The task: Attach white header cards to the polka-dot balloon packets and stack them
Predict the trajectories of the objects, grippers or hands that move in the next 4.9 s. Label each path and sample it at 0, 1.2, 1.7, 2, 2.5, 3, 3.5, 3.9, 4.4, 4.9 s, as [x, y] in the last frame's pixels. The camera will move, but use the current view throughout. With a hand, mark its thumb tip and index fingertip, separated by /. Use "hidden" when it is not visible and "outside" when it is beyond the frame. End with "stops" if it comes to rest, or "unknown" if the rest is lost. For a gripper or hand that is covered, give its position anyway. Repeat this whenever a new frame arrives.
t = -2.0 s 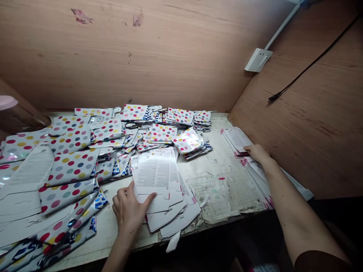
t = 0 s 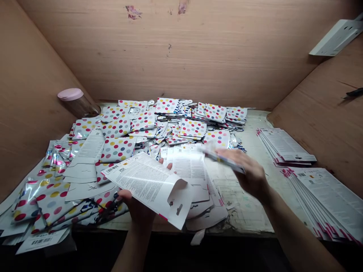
white printed card sleeve: [149, 186] [185, 192] [190, 181] [191, 182] [191, 182] [191, 180] [186, 173] [185, 171] [184, 171] [186, 168]
left hand: [119, 186]/[154, 162] [172, 189]/[194, 180] [194, 206]/[200, 190] [199, 221]/[199, 194] [199, 220]/[197, 193] [198, 220]/[196, 191] [181, 198]/[184, 200] [178, 193]/[171, 182] [181, 199]/[183, 200] [179, 190]/[166, 181]

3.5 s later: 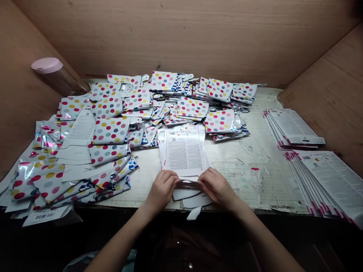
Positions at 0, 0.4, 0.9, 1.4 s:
left hand: [178, 181]/[181, 182] [175, 175]/[168, 164] [179, 181]/[180, 181] [176, 172]/[163, 164]
right hand: [199, 183]/[198, 185] [195, 171]/[198, 170] [188, 180]/[187, 183] [199, 171]/[200, 174]

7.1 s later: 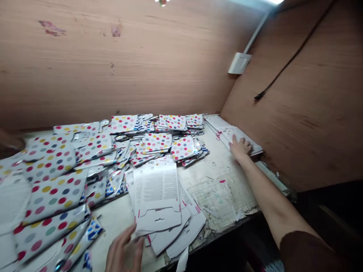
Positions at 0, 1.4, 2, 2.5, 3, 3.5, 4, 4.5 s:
white printed card sleeve: [157, 195] hidden [121, 218] [117, 209] [141, 205] [157, 202] [162, 203] [162, 203]
polka-dot balloon packet: [183, 147] [183, 147] [183, 155] [162, 216] [156, 241] hidden hidden hidden
right hand: [230, 140]/[236, 135] [181, 195]/[177, 188] [196, 165]/[183, 158] [179, 221]/[165, 207] [182, 241]/[157, 229] [182, 219]/[174, 217] [180, 208]/[178, 211] [179, 210]/[179, 211]

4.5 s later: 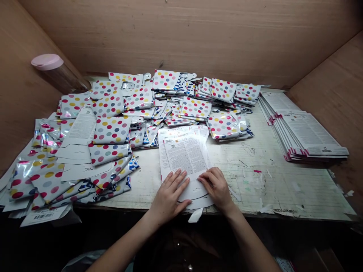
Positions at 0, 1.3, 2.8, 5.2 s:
white printed card sleeve: [188, 165] [186, 161] [214, 161] [321, 136]
white printed card sleeve: [192, 148] [192, 148] [192, 148] [145, 196]
left hand: [189, 199]/[190, 180] [185, 202]/[190, 189] [185, 180]/[185, 163] unknown
right hand: [202, 178]/[202, 179] [199, 194]/[195, 184] [262, 183]/[247, 171] [164, 257]/[159, 252]

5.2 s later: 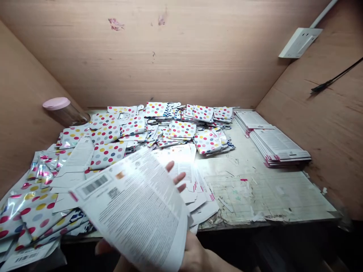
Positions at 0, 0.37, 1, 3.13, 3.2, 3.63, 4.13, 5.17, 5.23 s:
white printed card sleeve: [139, 212] [149, 202] [168, 193] [176, 190] [178, 185] [181, 178] [179, 178] stops
right hand: [157, 271]/[152, 269] [156, 252]/[142, 231] [169, 238]/[165, 215] unknown

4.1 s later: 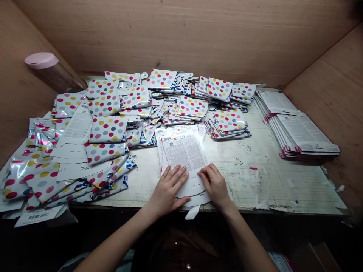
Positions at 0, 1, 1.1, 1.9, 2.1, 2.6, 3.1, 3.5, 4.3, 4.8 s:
white printed card sleeve: [186, 161] [183, 163] [184, 163] [186, 163] [184, 161] [183, 159] [230, 157] [293, 102] [294, 96] [294, 96]
white printed card sleeve: [192, 141] [192, 141] [192, 141] [192, 141] [192, 141] [192, 141] [192, 141] [176, 156] [175, 154] [191, 164]
left hand: [189, 198]/[190, 175] [189, 198]/[189, 175] [189, 198]/[189, 175] [184, 196]/[188, 188] [179, 188]/[183, 188] [177, 179]/[166, 170] [179, 168]/[176, 164] [173, 166]/[150, 150] [184, 182]/[166, 166] [186, 195]/[173, 173]
right hand: [202, 172]/[199, 176] [202, 174]/[199, 175] [201, 173]/[199, 176] [216, 213]/[209, 208] [198, 186]/[194, 184] [195, 180]/[192, 175] [238, 172]/[233, 158] [275, 118]/[275, 114] [196, 182]/[194, 178] [214, 180]/[203, 174]

